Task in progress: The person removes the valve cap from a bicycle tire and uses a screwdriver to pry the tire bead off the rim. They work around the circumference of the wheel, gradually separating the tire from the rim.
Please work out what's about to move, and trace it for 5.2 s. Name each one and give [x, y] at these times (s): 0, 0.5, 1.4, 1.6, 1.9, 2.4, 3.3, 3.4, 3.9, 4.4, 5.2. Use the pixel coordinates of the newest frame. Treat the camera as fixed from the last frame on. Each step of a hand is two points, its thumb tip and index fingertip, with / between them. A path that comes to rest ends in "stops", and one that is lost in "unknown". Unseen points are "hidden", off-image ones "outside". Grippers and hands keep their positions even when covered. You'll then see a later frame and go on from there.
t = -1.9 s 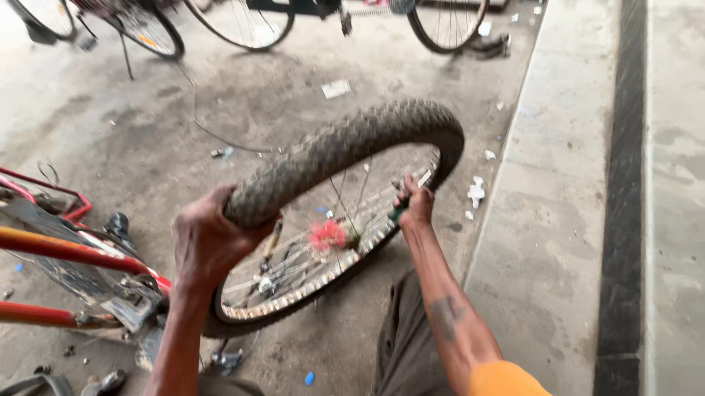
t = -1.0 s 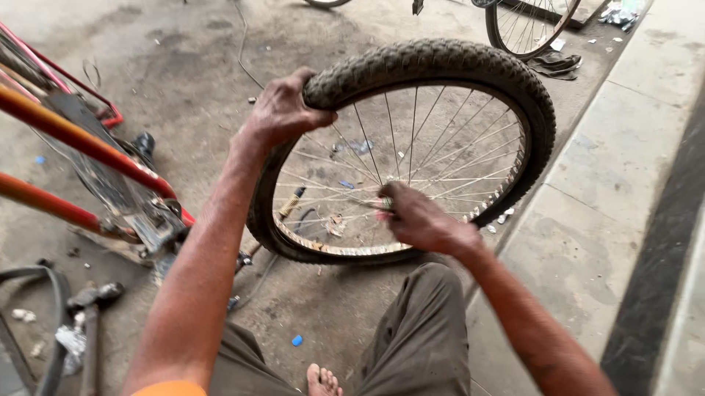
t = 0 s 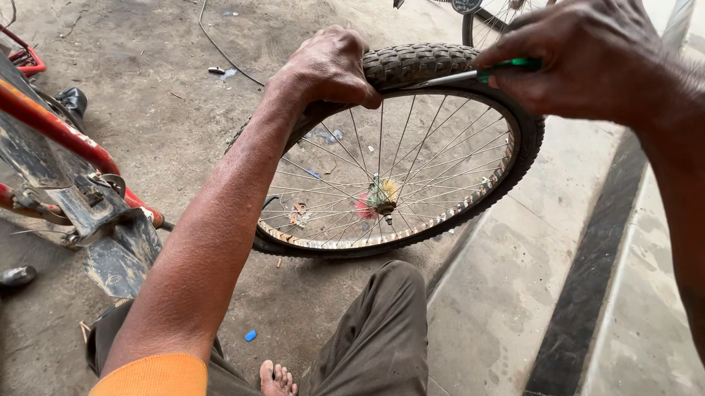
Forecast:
bicycle wheel with knobby tire: [381, 178] [374, 167] [343, 176] [346, 179] [340, 177] [338, 174] [333, 177] [329, 175] [348, 179] [359, 162] [363, 166]
green-handled screwdriver: [476, 75] [412, 114] [457, 80] [451, 61] [431, 69] [352, 169] [467, 90] [456, 113] [405, 154] [349, 127] [485, 59]
left hand: [361, 99]/[353, 78] [372, 96]/[341, 66] [373, 74]/[323, 58] [384, 85]/[327, 63] [368, 81]/[324, 63] [347, 51]/[320, 37] [319, 88]/[283, 66] [323, 90]/[285, 57] [329, 109]/[308, 58] [370, 68]/[336, 53] [370, 99]/[342, 47]
right hand: [501, 89]/[491, 69] [420, 137]/[408, 107] [481, 96]/[468, 78] [463, 65]/[454, 46] [446, 81]/[435, 62] [366, 193]/[347, 158] [487, 92]/[477, 90] [457, 112]/[448, 112] [391, 158]/[428, 131] [339, 153]/[354, 117] [504, 66]/[490, 57]

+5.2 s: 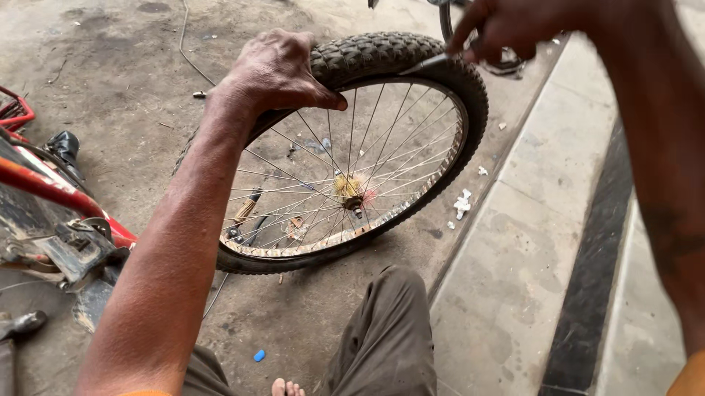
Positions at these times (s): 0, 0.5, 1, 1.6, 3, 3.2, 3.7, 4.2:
bicycle wheel with knobby tire: [344, 176] [337, 170] [317, 182] [319, 184] [374, 159] [359, 161] stops
green-handled screwdriver: [449, 55] [417, 92] [380, 196] [466, 88] [361, 155] [306, 193] [428, 72] [399, 86]
left hand: [340, 110]/[307, 61] [322, 111]/[295, 64] [264, 123]/[218, 82] [330, 103]/[303, 57] [278, 138]/[243, 83] [300, 98]/[264, 69] [319, 112]/[295, 73] [308, 118]/[280, 83]
right hand: [468, 60]/[454, 52] [408, 107]/[401, 85] [383, 201]/[373, 187] [478, 89]/[469, 87] [356, 167]/[361, 137] [319, 210]/[310, 186] [444, 72]/[438, 74] [424, 101]/[409, 89]

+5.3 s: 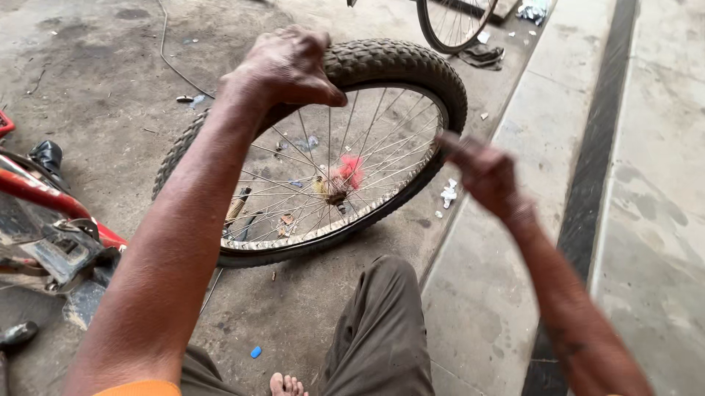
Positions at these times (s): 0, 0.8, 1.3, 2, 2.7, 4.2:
bicycle wheel with knobby tire: [328, 173] [324, 169] [307, 162] [295, 170] [303, 172] [338, 158]
green-handled screwdriver: [441, 136] [427, 62] [364, 97] [407, 123] [417, 62] [363, 159]
left hand: [340, 104]/[314, 60] [299, 98]/[298, 62] [284, 105]/[258, 53] [241, 116]/[210, 63] [340, 106]/[314, 40] [303, 69]/[257, 36]
right hand: [451, 152]/[440, 138] [442, 58]/[436, 50] [380, 113]/[370, 90] [421, 139]/[412, 128] [425, 50]/[424, 48] [372, 166]/[353, 147]

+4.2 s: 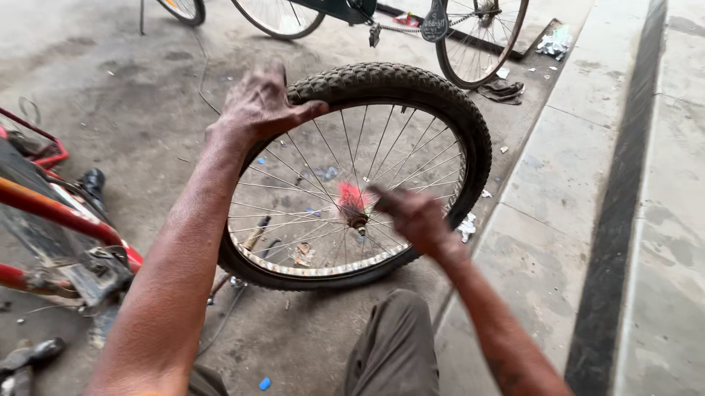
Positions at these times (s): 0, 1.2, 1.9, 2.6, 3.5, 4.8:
bicycle wheel with knobby tire: [352, 195] [336, 206] [320, 208] [327, 212] stops
green-handled screwdriver: [377, 196] [371, 160] [412, 212] [473, 156] [451, 120] [382, 194]
left hand: [321, 113]/[282, 83] [351, 134]/[308, 117] [295, 120]/[268, 97] [341, 138]/[320, 100] [358, 148]/[327, 123] [397, 121]/[353, 104]
right hand: [386, 203]/[368, 185] [378, 178]/[370, 151] [425, 225]/[410, 205] [481, 168]/[472, 153] [457, 116]/[449, 114] [374, 211]/[390, 188]

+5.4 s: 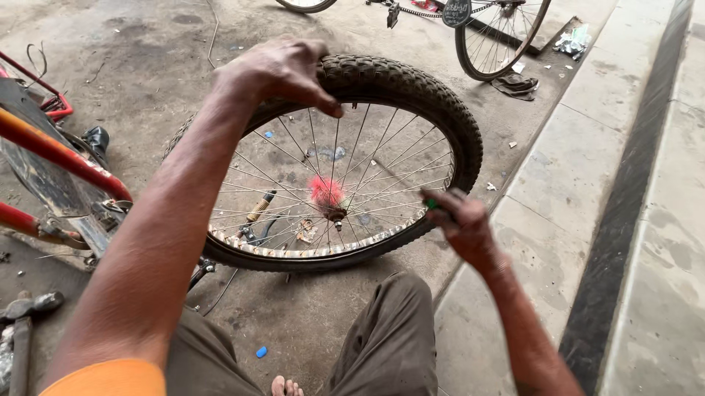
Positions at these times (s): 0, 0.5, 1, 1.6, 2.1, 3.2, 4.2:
bicycle wheel with knobby tire: [328, 184] [326, 185] [328, 183] [322, 183] [321, 189] [315, 178] [319, 174]
green-handled screwdriver: [421, 196] [414, 119] [420, 96] [418, 97] hidden [309, 140] [398, 157]
left hand: [343, 112]/[320, 69] [324, 116]/[318, 94] [336, 121]/[326, 98] [326, 125]/[320, 100] [325, 138]/[322, 103] [310, 42]/[291, 58] [316, 52]/[316, 61]
right hand: [428, 209]/[424, 191] [448, 135]/[435, 120] [454, 102]/[445, 94] [460, 102]/[443, 95] unknown

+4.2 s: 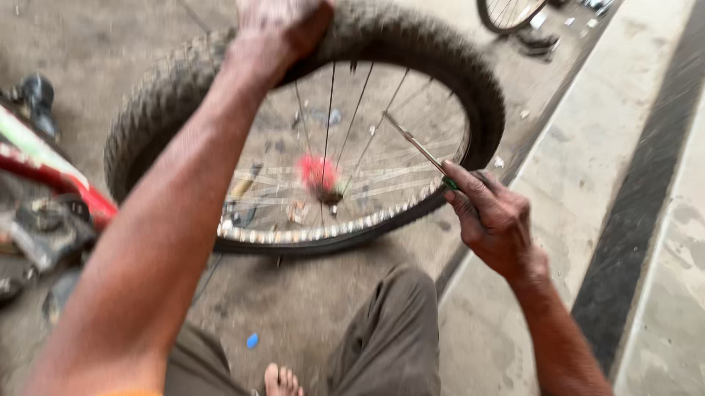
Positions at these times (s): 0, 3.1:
bicycle wheel with knobby tire: [317, 156] [351, 163]
green-handled screwdriver: [435, 164] [345, 295]
left hand: outside/[316, 6] [258, 72]/[226, 49]
right hand: [456, 191]/[452, 169] [359, 137]/[364, 100]

